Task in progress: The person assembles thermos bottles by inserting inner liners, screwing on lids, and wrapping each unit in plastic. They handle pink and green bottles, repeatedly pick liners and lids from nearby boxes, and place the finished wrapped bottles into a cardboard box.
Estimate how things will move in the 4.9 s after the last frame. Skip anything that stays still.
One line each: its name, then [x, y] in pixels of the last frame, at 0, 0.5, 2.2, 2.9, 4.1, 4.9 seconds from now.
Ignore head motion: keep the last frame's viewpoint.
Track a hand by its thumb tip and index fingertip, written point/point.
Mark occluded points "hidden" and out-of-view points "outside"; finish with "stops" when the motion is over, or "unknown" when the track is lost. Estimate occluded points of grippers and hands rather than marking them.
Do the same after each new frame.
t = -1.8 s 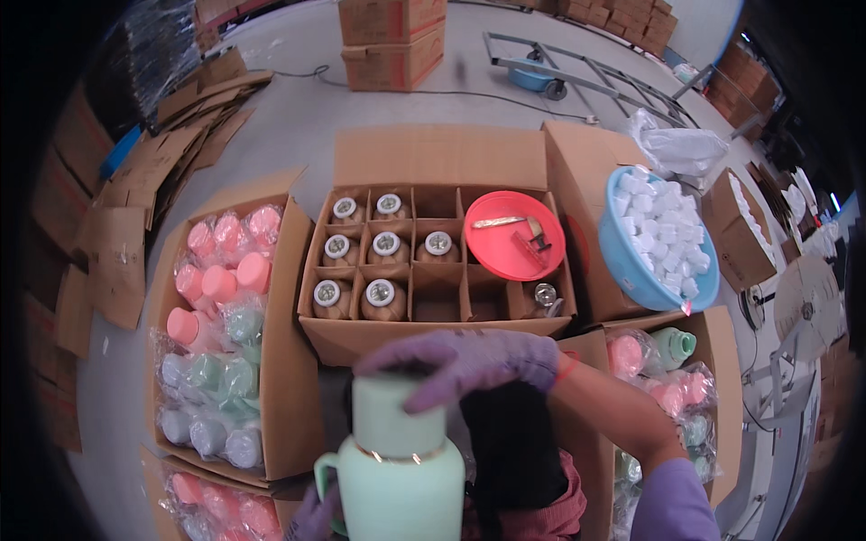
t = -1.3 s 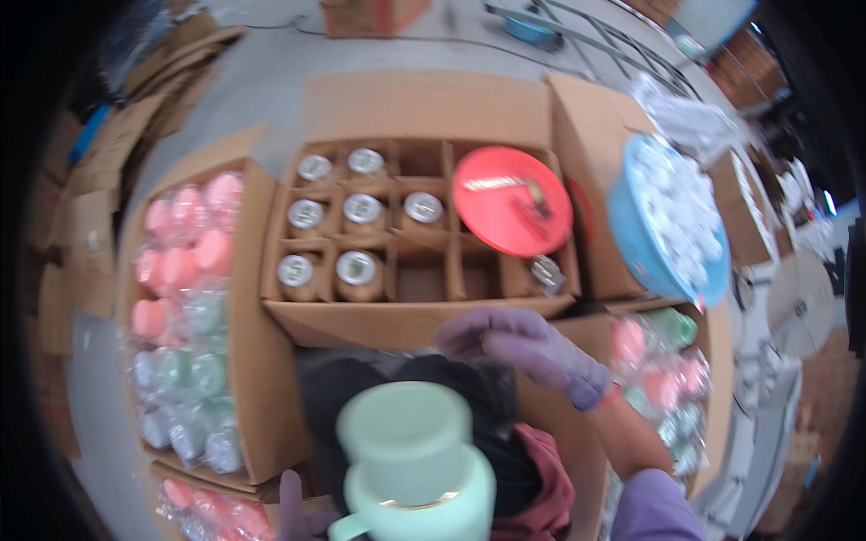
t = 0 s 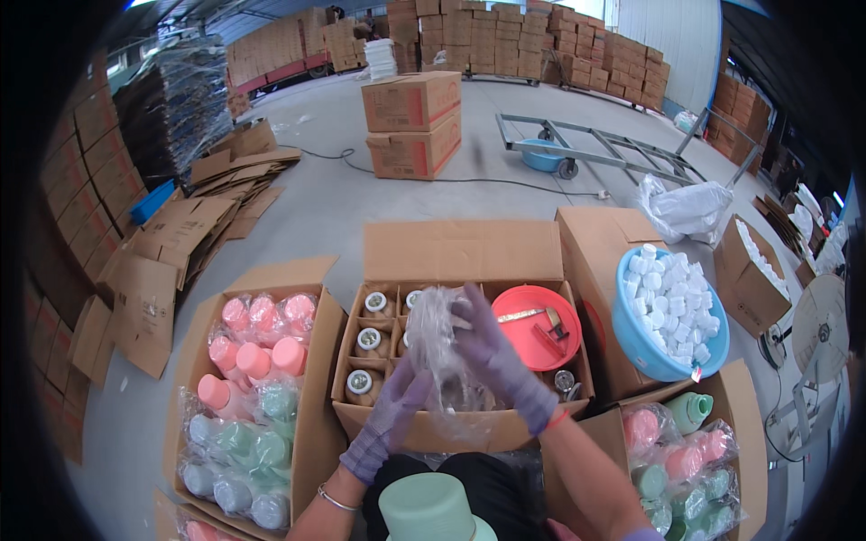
green thermos bottle: [433, 518] [433, 518] [254, 402] [276, 409] [242, 399] [242, 399]
clear plastic bag: [444, 358] [430, 423] [261, 401] [277, 407] [242, 399] [242, 399]
pink thermos bottle: [230, 402] [230, 402] [230, 402] [230, 402] [472, 538] [464, 497]
pink cup lid: [212, 391] [212, 391] [212, 391] [212, 391] [544, 330] [534, 333]
pink thermos base with black center: hidden hidden hidden hidden [443, 511] [452, 484]
left hand: [443, 394]/[425, 358] [379, 457]/[369, 432] [264, 397]/[270, 408] [252, 413]/[251, 414] [400, 509]/[407, 481] [385, 490]/[400, 463]
right hand: [448, 347]/[466, 290] [503, 402]/[494, 389] [374, 489]/[357, 476] [364, 484]/[348, 470] [543, 350]/[567, 320] [497, 501]/[485, 454]

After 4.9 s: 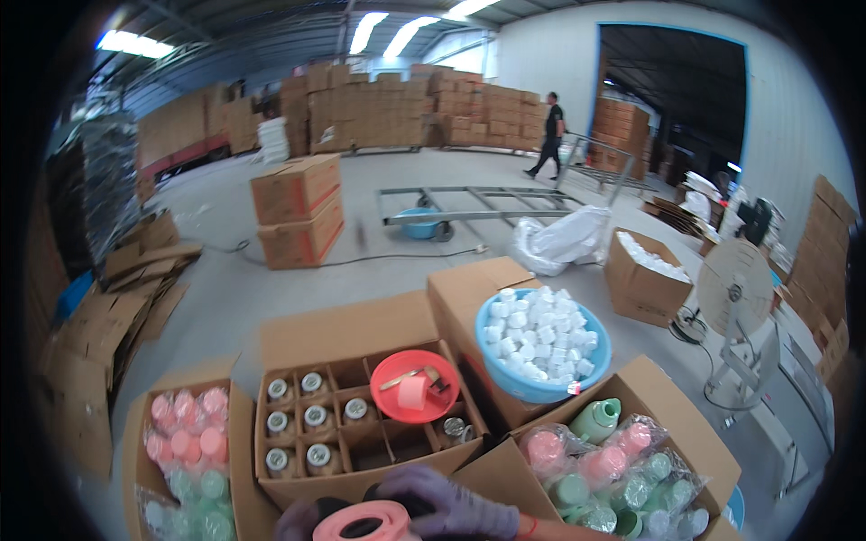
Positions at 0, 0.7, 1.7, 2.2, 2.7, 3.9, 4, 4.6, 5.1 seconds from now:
pink thermos bottle: [372, 533] [354, 532] [354, 532] [354, 532] [373, 536] [393, 538] [433, 528] outside outside
pink thermos base with black center: [361, 525] [376, 522] [269, 466] [246, 447] [295, 517] [396, 525] [448, 511] [518, 521] [513, 519]
silver glass liner: [319, 457] [319, 457] [331, 456] [296, 438] [361, 514] hidden hidden hidden hidden
left hand: [302, 532]/[314, 513] outside/[305, 521] [250, 474]/[258, 467] [267, 451]/[289, 435] [320, 521]/[318, 497] outside/[354, 525] outside outside outside
right hand: [399, 531]/[377, 495] [416, 502]/[398, 472] [330, 471]/[317, 449] [302, 481]/[278, 433] [375, 515]/[355, 466] outside/[412, 530] [473, 539]/[455, 522] [486, 509]/[463, 501] [492, 490]/[467, 491]

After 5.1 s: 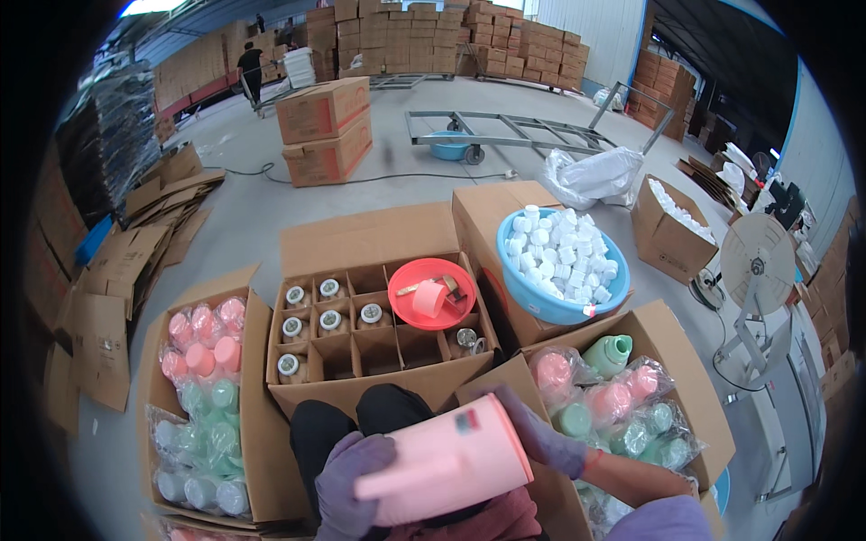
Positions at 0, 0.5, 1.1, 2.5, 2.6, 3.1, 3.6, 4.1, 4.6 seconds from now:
pink thermos bottle: [440, 463] [358, 445] [313, 423] [399, 437] [391, 450] [337, 430] [319, 413] [319, 402] [300, 387]
pink thermos base with black center: [511, 437] [423, 421] [331, 402] [394, 409] [374, 447] [303, 434] [237, 413] [239, 420] [227, 418]
white stopper: hidden hidden hidden hidden hidden hidden [536, 271] [422, 384] [381, 357]
left hand: [393, 468]/[396, 450] [287, 426]/[295, 418] [270, 412]/[288, 420] [346, 499]/[337, 457] [353, 505]/[345, 468] [319, 487]/[317, 465] [306, 460]/[311, 444] [314, 457]/[320, 442] [297, 440]/[305, 424]
right hand: [492, 399]/[468, 400] [466, 369]/[455, 354] [453, 308]/[453, 297] [447, 308]/[454, 308] [452, 308]/[458, 302] [527, 278]/[529, 269] [537, 279]/[535, 271] [415, 389]/[419, 367] [424, 314]/[433, 302]

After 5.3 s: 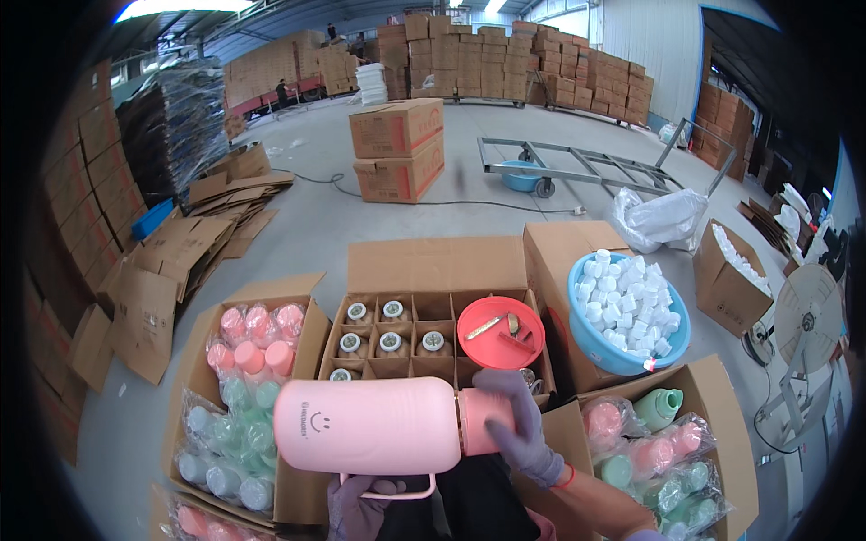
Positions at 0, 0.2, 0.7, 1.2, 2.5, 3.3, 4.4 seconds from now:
pink thermos bottle: [372, 426] [360, 450] [350, 468] [403, 491] [403, 491] [403, 491] [442, 536]
pink cup lid: [484, 421] [484, 424] [457, 403] [388, 436] [388, 436] [388, 436] [422, 468]
pink thermos base with black center: [279, 425] [260, 453] [263, 495] hidden hidden hidden hidden
clear plastic bag: hidden hidden hidden hidden [433, 317] [408, 316] [424, 496]
left hand: [362, 473]/[367, 453] [341, 476]/[337, 451] [363, 468]/[356, 450] [331, 520]/[325, 491] [399, 387]/[383, 330] [413, 354]/[411, 335] outside
right hand: [478, 423]/[479, 382] [471, 374]/[443, 385] [472, 374]/[452, 373] [456, 402]/[457, 413] [494, 318]/[492, 325] [443, 339]/[452, 315] outside/[520, 538]

